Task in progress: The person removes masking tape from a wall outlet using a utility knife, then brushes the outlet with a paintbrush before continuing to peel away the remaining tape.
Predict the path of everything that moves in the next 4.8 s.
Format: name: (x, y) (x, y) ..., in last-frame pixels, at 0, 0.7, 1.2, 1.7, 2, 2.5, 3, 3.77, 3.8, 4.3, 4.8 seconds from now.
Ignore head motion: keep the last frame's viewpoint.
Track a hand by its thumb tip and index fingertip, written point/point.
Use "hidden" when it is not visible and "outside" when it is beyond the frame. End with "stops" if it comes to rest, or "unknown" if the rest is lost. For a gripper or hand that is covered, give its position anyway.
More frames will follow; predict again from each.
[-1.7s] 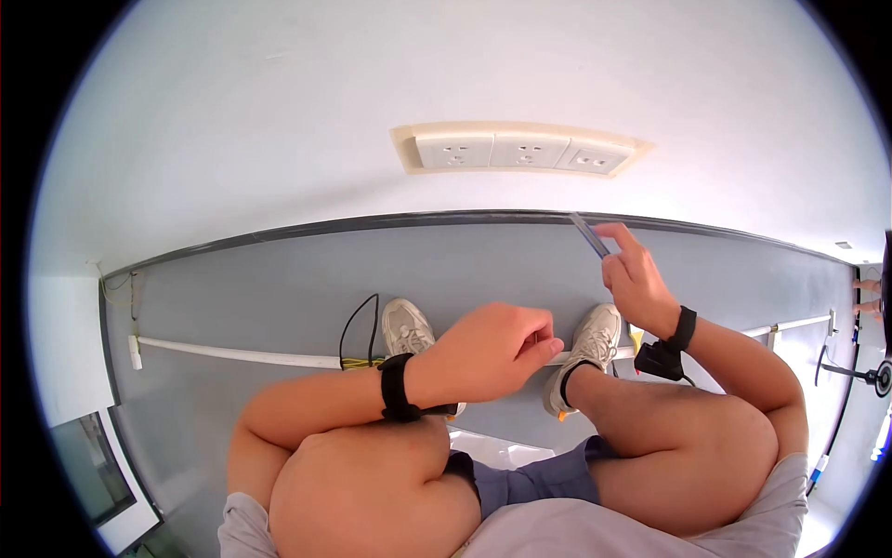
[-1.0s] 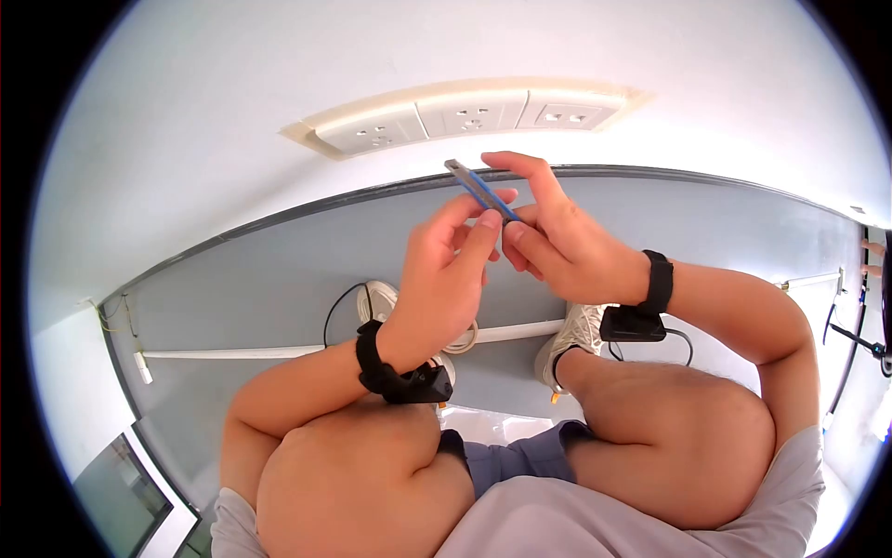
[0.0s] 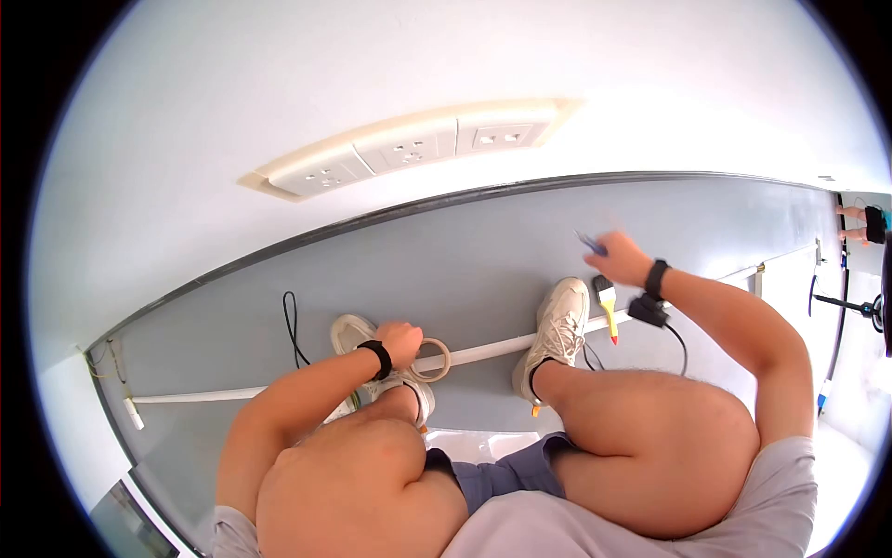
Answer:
blue utility knife: (595, 247) (628, 293) (618, 237) (564, 168) (678, 214) (607, 260) (612, 310) (445, 224) (440, 224) (439, 223) (455, 216)
yellow-handled paintbrush: (608, 304) (625, 278) (541, 215) (509, 135) (644, 193) (588, 252) (603, 295) hidden hidden hidden hidden
left hand: (414, 348)/(408, 347) (433, 311)/(413, 325) (467, 350)/(444, 344) (462, 384)/(443, 372) (463, 386)/(441, 375) (459, 372)/(439, 364) (471, 343)/(453, 334) (466, 301)/(462, 285) (465, 297)/(461, 280) (442, 248)/(454, 227) (465, 261)/(468, 226)
right hand: (594, 257)/(604, 259) (617, 292)/(626, 296) (597, 247)/(595, 220) (590, 159)/(575, 141) (686, 220)/(690, 207) (606, 269)/(609, 257) (608, 312)/(618, 307) (483, 243)/(458, 218) (478, 246)/(449, 218) (479, 248)/(439, 208) (495, 244)/(453, 204)

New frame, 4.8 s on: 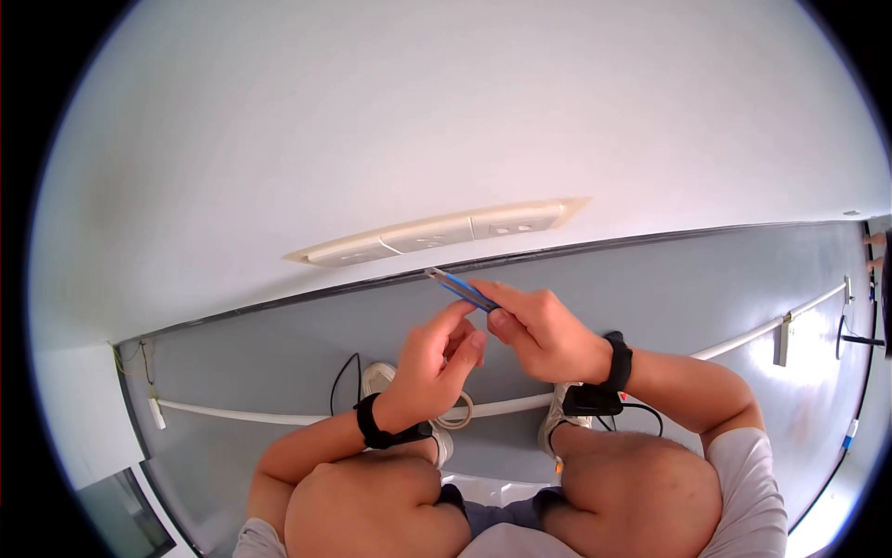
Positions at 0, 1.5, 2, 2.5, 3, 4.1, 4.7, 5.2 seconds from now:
blue utility knife: (471, 294) (533, 275) (544, 279) (550, 286) (554, 279) (559, 279) (582, 260) (575, 250)
left hand: (479, 333)/(485, 300) (509, 355)/(521, 337) (536, 309)/(530, 325) (542, 252)/(531, 302) (539, 232)/(526, 284) (546, 232)/(534, 282) (542, 231)/(548, 278) (536, 222)/(550, 268)
right hand: (506, 320)/(470, 284) (545, 286)/(543, 286) (550, 305)/(559, 290) (548, 289)/(559, 314) (551, 276)/(542, 307) (559, 272)/(560, 315) (587, 268)/(585, 261) (581, 259)/(585, 248)

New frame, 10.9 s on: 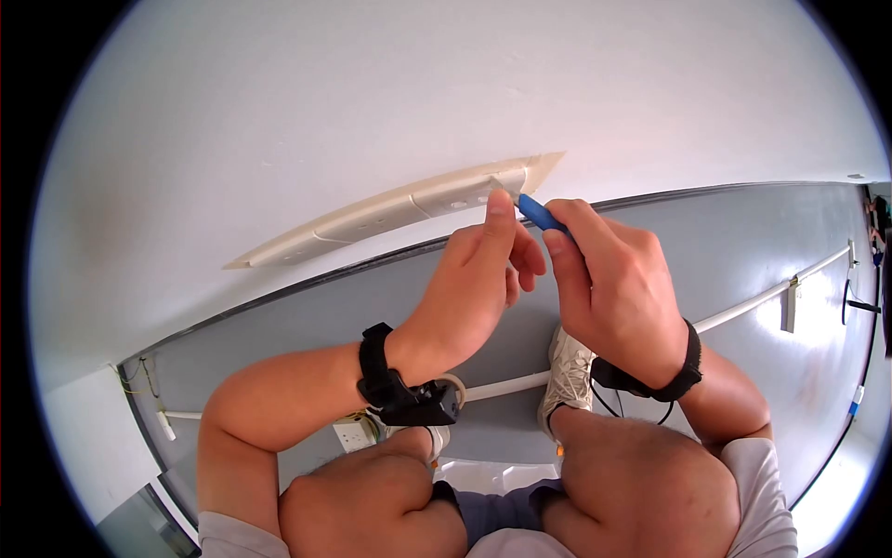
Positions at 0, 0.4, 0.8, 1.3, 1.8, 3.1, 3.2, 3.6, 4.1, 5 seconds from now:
blue utility knife: (545, 220) (554, 217) (556, 217) (562, 215) (569, 213) (569, 214) (575, 212) (572, 218) (551, 224) (526, 216)
left hand: (501, 181)/(531, 267) (500, 179)/(533, 270) (507, 177)/(537, 271) (509, 175)/(541, 273) (512, 176)/(538, 275) (520, 174)/(546, 274) (523, 175)/(547, 275) (524, 179)/(546, 280) (497, 189)/(538, 283) (479, 185)/(520, 280)
right hand: (563, 235)/(567, 234) (563, 234)/(568, 231) (569, 227)/(565, 218) (574, 228)/(568, 216) (577, 231)/(582, 227) (584, 227)/(586, 221) (586, 227)/(589, 221) (586, 234)/(591, 229) (565, 239)/(568, 228) (545, 234)/(556, 230)

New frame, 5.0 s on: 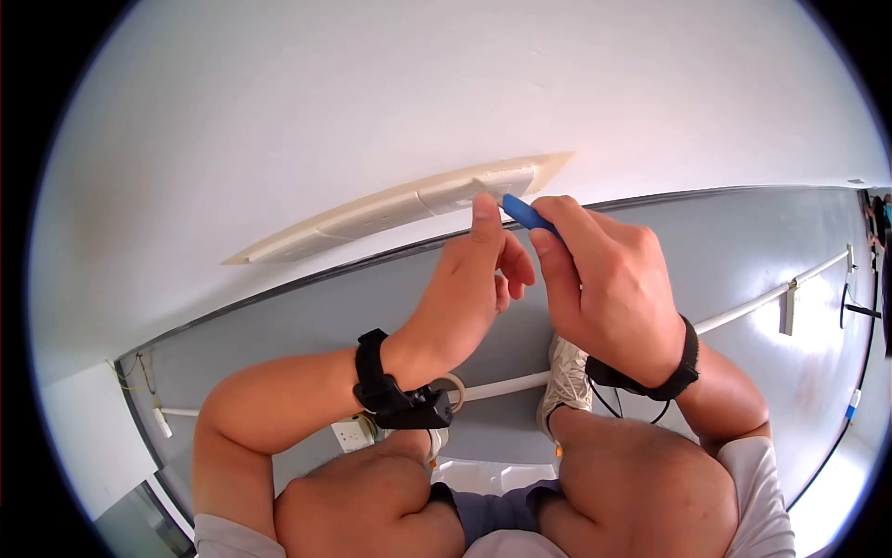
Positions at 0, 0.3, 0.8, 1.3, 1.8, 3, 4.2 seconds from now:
blue utility knife: (531, 218) (532, 217) (547, 220) (552, 215) (557, 215) (501, 293) (401, 345)
right hand: (549, 236)/(561, 233) (550, 235)/(561, 231) (562, 232)/(567, 224) (573, 227)/(575, 220) (577, 228)/(579, 221) (524, 303)/(516, 283) (609, 237)/(595, 214)

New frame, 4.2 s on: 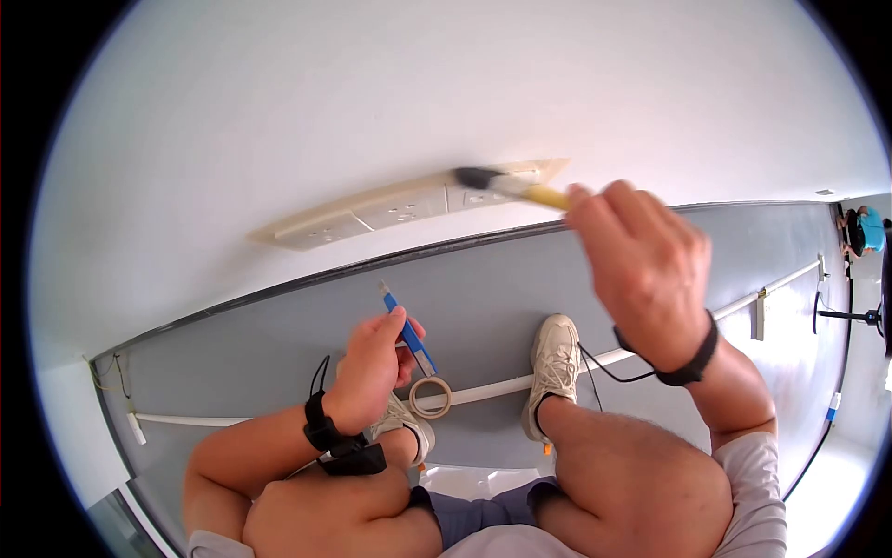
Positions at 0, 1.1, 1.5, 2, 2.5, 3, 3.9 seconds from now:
blue utility knife: (408, 335) (411, 347) (430, 345) (441, 335) (470, 263) (505, 264) (508, 247)
yellow-handled paintbrush: (527, 190) (579, 192) (594, 271) hidden hidden hidden hidden
left hand: (400, 306)/(416, 337) (404, 318)/(421, 350) (422, 323)/(448, 347) (443, 309)/(454, 340) (466, 276)/(462, 317) (501, 321)/(484, 339) (510, 220)/(535, 264)
right hand: (604, 228)/(594, 208) (636, 234)/(639, 235) (615, 284)/(614, 272) (559, 293)/(563, 291) (480, 271)/(469, 279) (504, 249)/(505, 269) (508, 239)/(502, 260)

